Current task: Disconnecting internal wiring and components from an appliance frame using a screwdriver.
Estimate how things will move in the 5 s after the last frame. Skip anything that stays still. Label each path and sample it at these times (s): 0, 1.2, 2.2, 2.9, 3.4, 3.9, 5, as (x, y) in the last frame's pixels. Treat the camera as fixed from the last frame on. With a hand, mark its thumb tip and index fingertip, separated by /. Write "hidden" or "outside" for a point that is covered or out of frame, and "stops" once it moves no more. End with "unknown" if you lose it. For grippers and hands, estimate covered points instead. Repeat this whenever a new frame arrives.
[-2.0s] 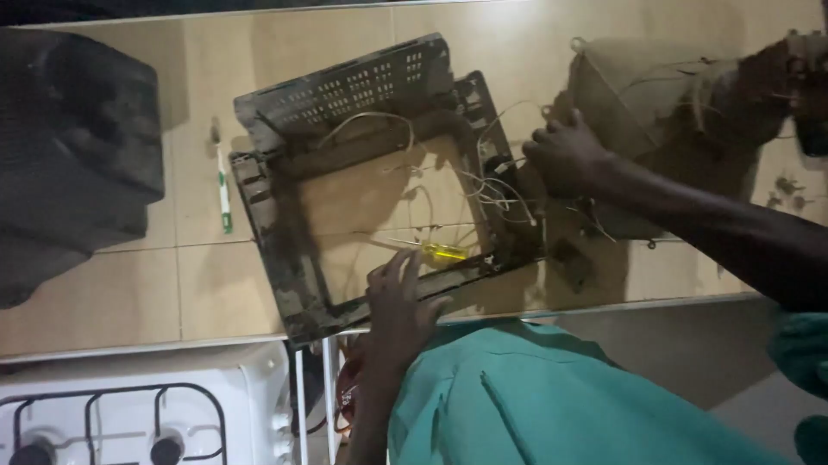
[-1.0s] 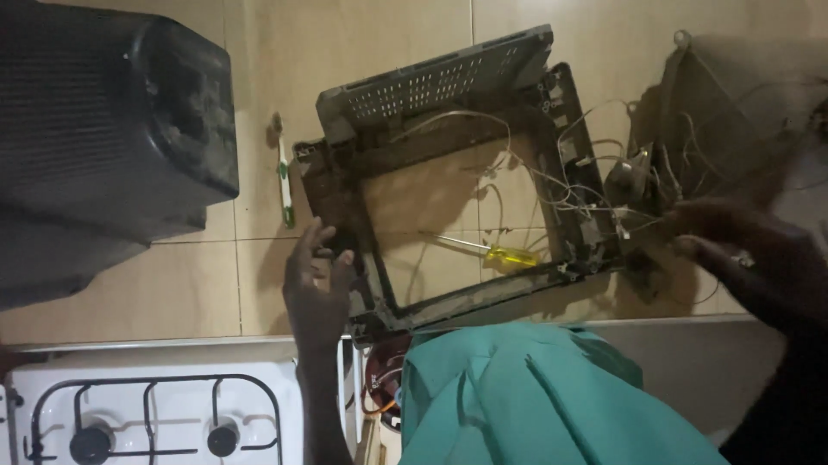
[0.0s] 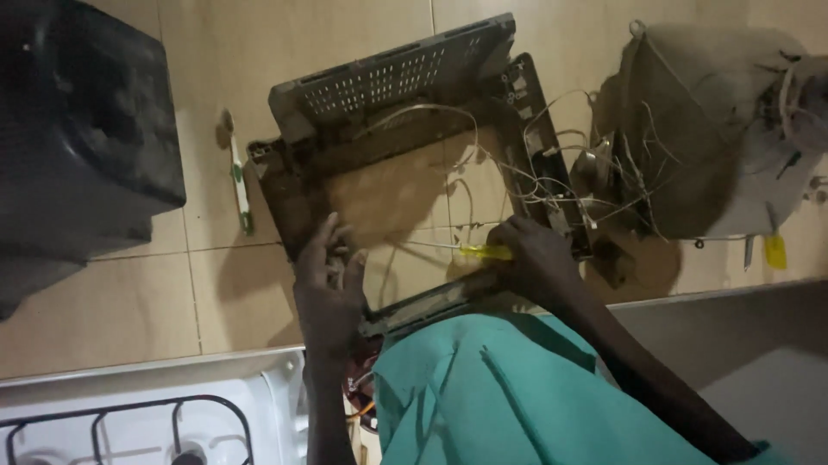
yellow-handled screwdriver: (474, 251) (390, 101) (388, 99) (377, 104) (369, 102) hidden (378, 85)
left hand: (363, 253)/(332, 215) (392, 243)/(383, 212) (385, 213)/(374, 181) (384, 215)/(366, 185) (381, 202)/(362, 186) (373, 212)/(359, 199) (357, 122)/(381, 84)
right hand: (489, 275)/(490, 246) (381, 90)/(402, 82) (379, 83)/(395, 76) (373, 89)/(373, 80) (371, 109)/(358, 93) (364, 123)/(342, 96) (343, 105)/(363, 78)

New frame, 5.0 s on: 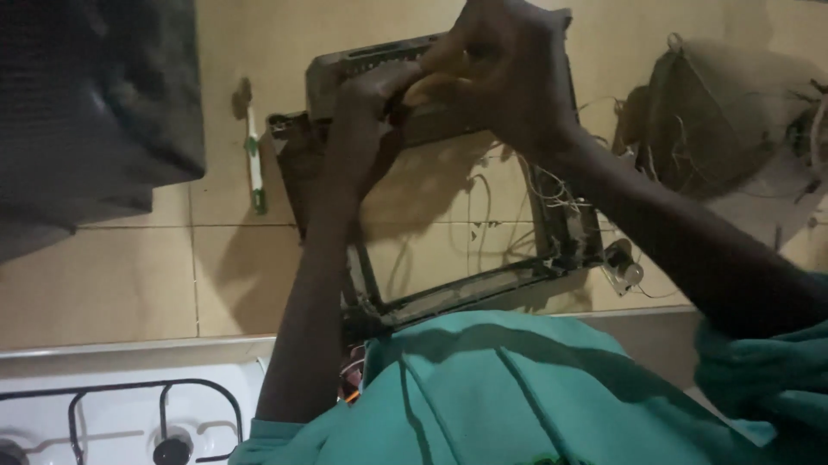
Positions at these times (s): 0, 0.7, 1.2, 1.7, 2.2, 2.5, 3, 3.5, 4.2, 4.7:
yellow-handled screwdriver: (433, 71) (431, 64) (428, 72) (429, 75) (442, 81) (428, 76) (424, 75) (432, 79) (452, 81) (540, 73)
left hand: (414, 109)/(441, 70) (385, 97)/(428, 55) (418, 70)/(391, 88) (399, 74)/(415, 72) (446, 74)/(415, 79) (412, 83)/(398, 95) (407, 70)/(420, 47) (437, 85)/(429, 49) (404, 123)/(399, 107) (389, 143)/(386, 157)
right hand: (406, 88)/(430, 61) (420, 46)/(429, 26) (446, 60)/(422, 56) (453, 44)/(432, 37) (421, 55)/(435, 49) (434, 68)/(417, 33) (428, 65)/(414, 41) (430, 71)/(433, 63) (444, 52)/(457, 34) (567, 22)/(586, 17)

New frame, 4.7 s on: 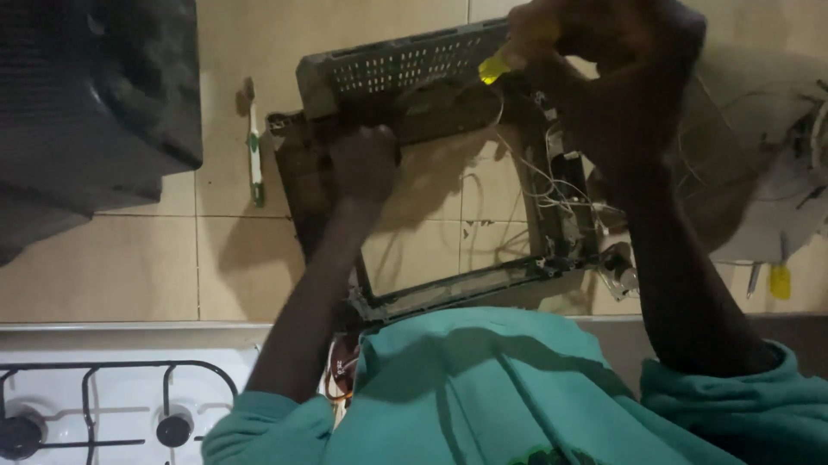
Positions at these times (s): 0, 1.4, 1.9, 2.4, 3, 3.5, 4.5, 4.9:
yellow-handled screwdriver: (492, 71) (555, 153) (569, 130) (534, 132) (535, 133) (536, 135) (560, 136) (557, 136)
flat white cable: (489, 123) (489, 123) (457, 74) (452, 62) (456, 59) (455, 71) (325, 127) (307, 158)
left hand: (385, 144)/(381, 157) (381, 194)/(373, 195) (453, 199)/(448, 165) (452, 203)/(454, 159) (444, 199)/(437, 182) (409, 203)/(401, 186) (261, 194)/(262, 200) (254, 230)/(259, 213)
right hand: (515, 22)/(530, 18) (773, 144)/(679, 121) (622, 119)/(649, 110) (574, 133)/(598, 115) (566, 129)/(587, 116) (569, 129)/(592, 117) (598, 134)/(619, 119) (598, 135)/(614, 120)

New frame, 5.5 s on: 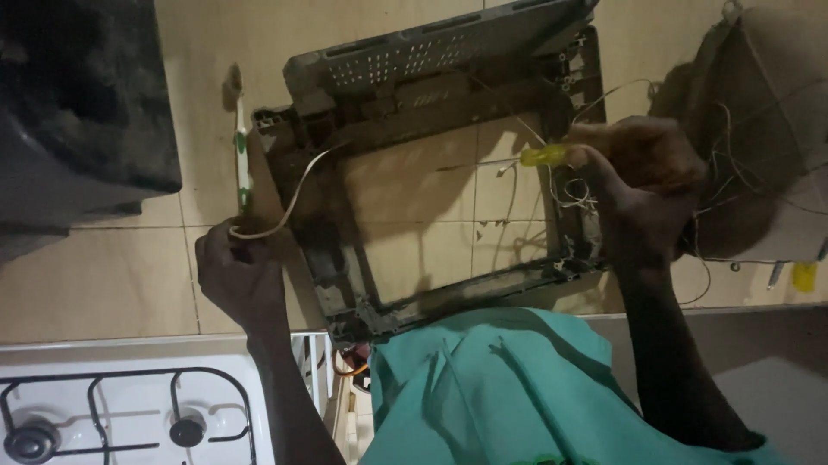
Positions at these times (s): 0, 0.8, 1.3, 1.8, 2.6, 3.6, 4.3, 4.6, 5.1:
yellow-handled screwdriver: (536, 156) (439, 70) (420, 71) (402, 82) (403, 71) (396, 68) (397, 84) (398, 91) (393, 81)
flat white cable: (292, 204) (312, 217) (312, 222) (308, 223) (308, 219) (311, 224) (318, 149) (428, 130) (428, 130)
left hand: (254, 257)/(242, 223) (280, 233)/(267, 223) (276, 230)/(265, 220) (270, 231)/(261, 223) (275, 234)/(261, 223) (270, 233)/(261, 223) (336, 121)/(346, 84) (385, 80)/(406, 90) (383, 100)/(379, 87)
right hand: (580, 150)/(604, 130) (458, 54)/(489, 38) (435, 62)/(447, 27) (412, 71)/(418, 57) (410, 64)/outside (405, 63)/(398, 48) (402, 124)/(382, 119) (421, 111)/(384, 92) (404, 94)/(399, 39)

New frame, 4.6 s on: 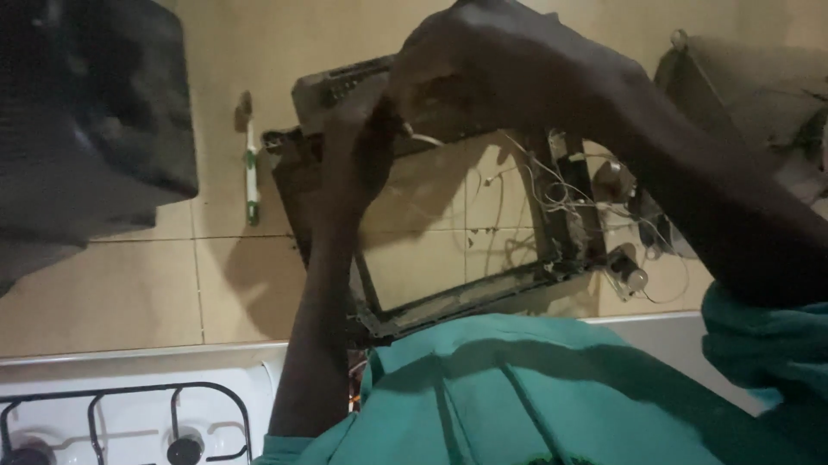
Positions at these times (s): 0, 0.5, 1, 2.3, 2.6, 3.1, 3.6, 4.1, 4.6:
yellow-handled screwdriver: (408, 97) (402, 92) (408, 80) (402, 90) (411, 87) (416, 73) (422, 84) (417, 79) (427, 64)
left hand: (395, 91)/(412, 102) (392, 112)/(388, 99) (407, 84)/(396, 64) (434, 93)/(389, 88) (404, 100)/(397, 64) (422, 92)/(396, 78) (413, 90)/(403, 79) (413, 76)/(401, 72) (375, 107)/(389, 89)
right hand: (427, 114)/(396, 97) (413, 100)/(408, 52) (406, 47)/(414, 53) (437, 81)/(391, 64) (410, 88)/(398, 68) (407, 79)/(410, 57) (427, 92)/(420, 47) (404, 81)/(413, 46) (420, 60)/(428, 34)

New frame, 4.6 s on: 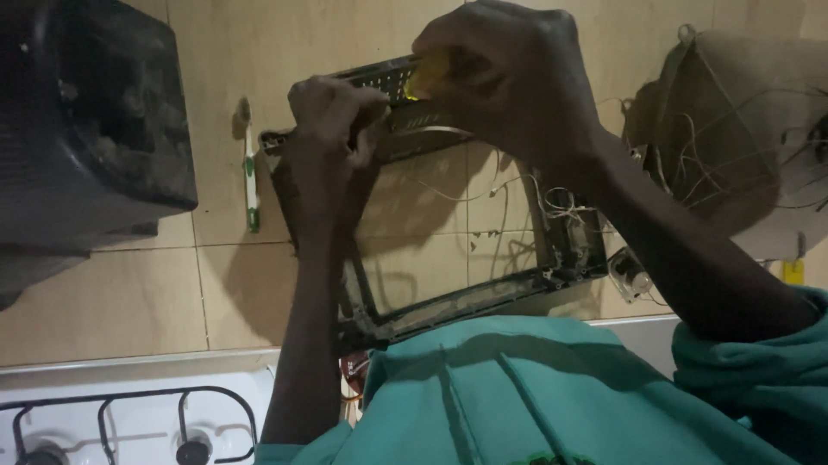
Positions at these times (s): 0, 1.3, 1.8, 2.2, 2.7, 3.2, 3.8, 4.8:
yellow-handled screwdriver: (419, 83) (580, 180) (638, 180) (641, 189) (598, 95) (513, 84) (506, 74) (479, 52)
flat white cable: (442, 129) (449, 231) (420, 244) stops
left hand: (370, 123)/(383, 106) (382, 109)/(396, 108) (485, 238)/(477, 239) (460, 251)/(459, 240) (464, 132)/(458, 135) (433, 170)/(425, 171) (436, 161)/(434, 182) (415, 156)/(436, 112)
right hand: (412, 79)/(420, 53) (610, 175)/(615, 154) (694, 188)/(705, 171) (700, 189)/(703, 177) (644, 96)/(648, 91) (517, 83)/(551, 65) (515, 64)/(545, 47) (489, 30)/(490, 17)

